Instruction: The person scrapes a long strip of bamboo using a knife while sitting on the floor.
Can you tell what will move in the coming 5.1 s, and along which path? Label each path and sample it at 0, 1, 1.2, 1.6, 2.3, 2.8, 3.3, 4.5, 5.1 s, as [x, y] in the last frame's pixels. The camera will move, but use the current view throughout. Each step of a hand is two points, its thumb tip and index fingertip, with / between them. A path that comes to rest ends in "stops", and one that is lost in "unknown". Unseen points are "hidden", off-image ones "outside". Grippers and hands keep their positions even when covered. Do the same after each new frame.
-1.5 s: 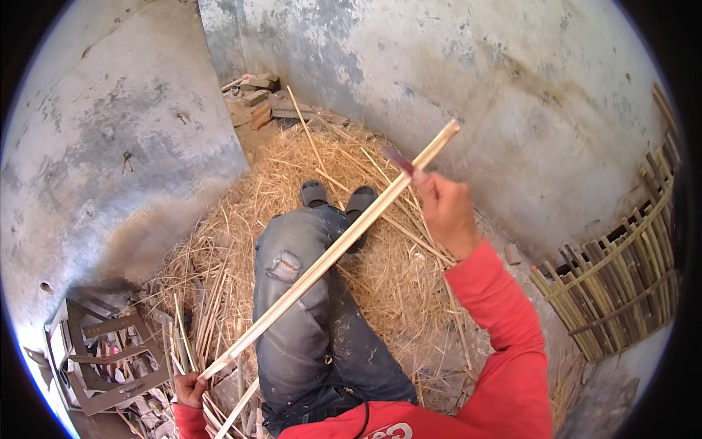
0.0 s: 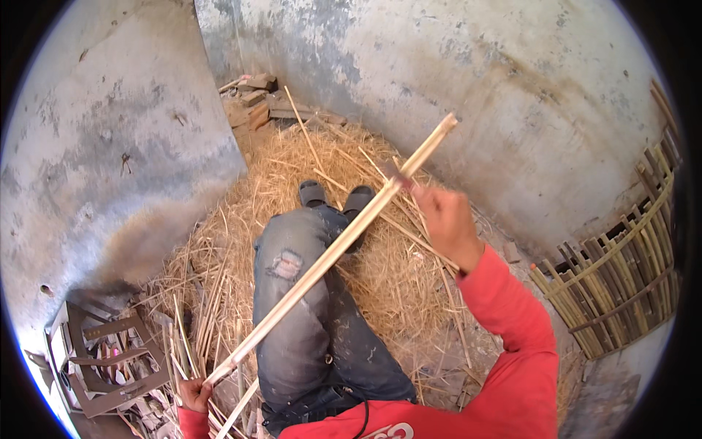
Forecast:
long bamboo strip: [331, 255] [337, 256] [341, 258] [340, 264] [337, 256] [336, 257] [341, 258] [341, 248] [343, 245]
knife with pink handle: [408, 183] [394, 197] [445, 154] [467, 141] [430, 157] [446, 133] [422, 160] [405, 174] [414, 154]
right hand: [424, 182]/[432, 209] [404, 206]/[411, 234] [450, 160]/[446, 186] [473, 147]/[465, 167] [438, 167]/[437, 185] [441, 146]/[438, 168] [427, 177]/[414, 188] [402, 184]/[397, 194] [418, 169]/[416, 189]

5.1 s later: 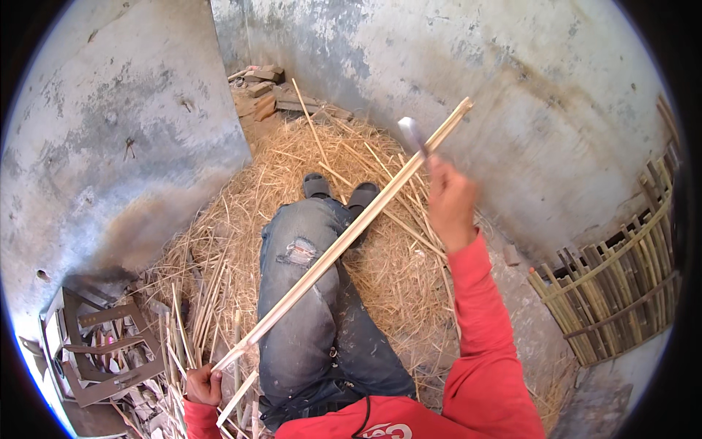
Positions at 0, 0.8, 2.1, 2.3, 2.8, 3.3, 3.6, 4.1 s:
knife with pink handle: [423, 150] [382, 200] [372, 221] [455, 159] [427, 141] [414, 144] [409, 145] [347, 231]
left hand: [219, 371]/[211, 385] [223, 375]/[219, 390] [227, 371]/[221, 387] [229, 369]/[222, 385] [227, 366]/[221, 380] [232, 365]/[227, 378] stops
right hand: [428, 165]/[424, 185] [406, 196]/[405, 214] [401, 225]/[394, 237] [460, 165]/[450, 191] [427, 158]/[429, 186] [408, 166]/[409, 194] [396, 172]/[398, 197] [365, 219]/[378, 237]

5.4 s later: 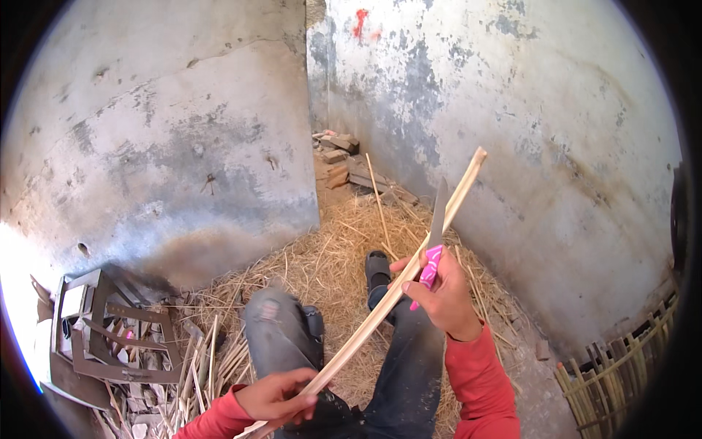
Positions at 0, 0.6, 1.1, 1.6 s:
long bamboo strip: [383, 308] [377, 245] [396, 235] [396, 235]
knife with pink handle: [435, 244] [393, 196] [414, 203] [393, 220]
left hand: [316, 396]/[329, 384] [355, 279]/[360, 280] [374, 270]/[376, 270] [376, 269]/[379, 265]
right hand: [405, 275]/[416, 261] [403, 206]/[398, 190] [420, 211]/[416, 197] [405, 230]/[397, 212]

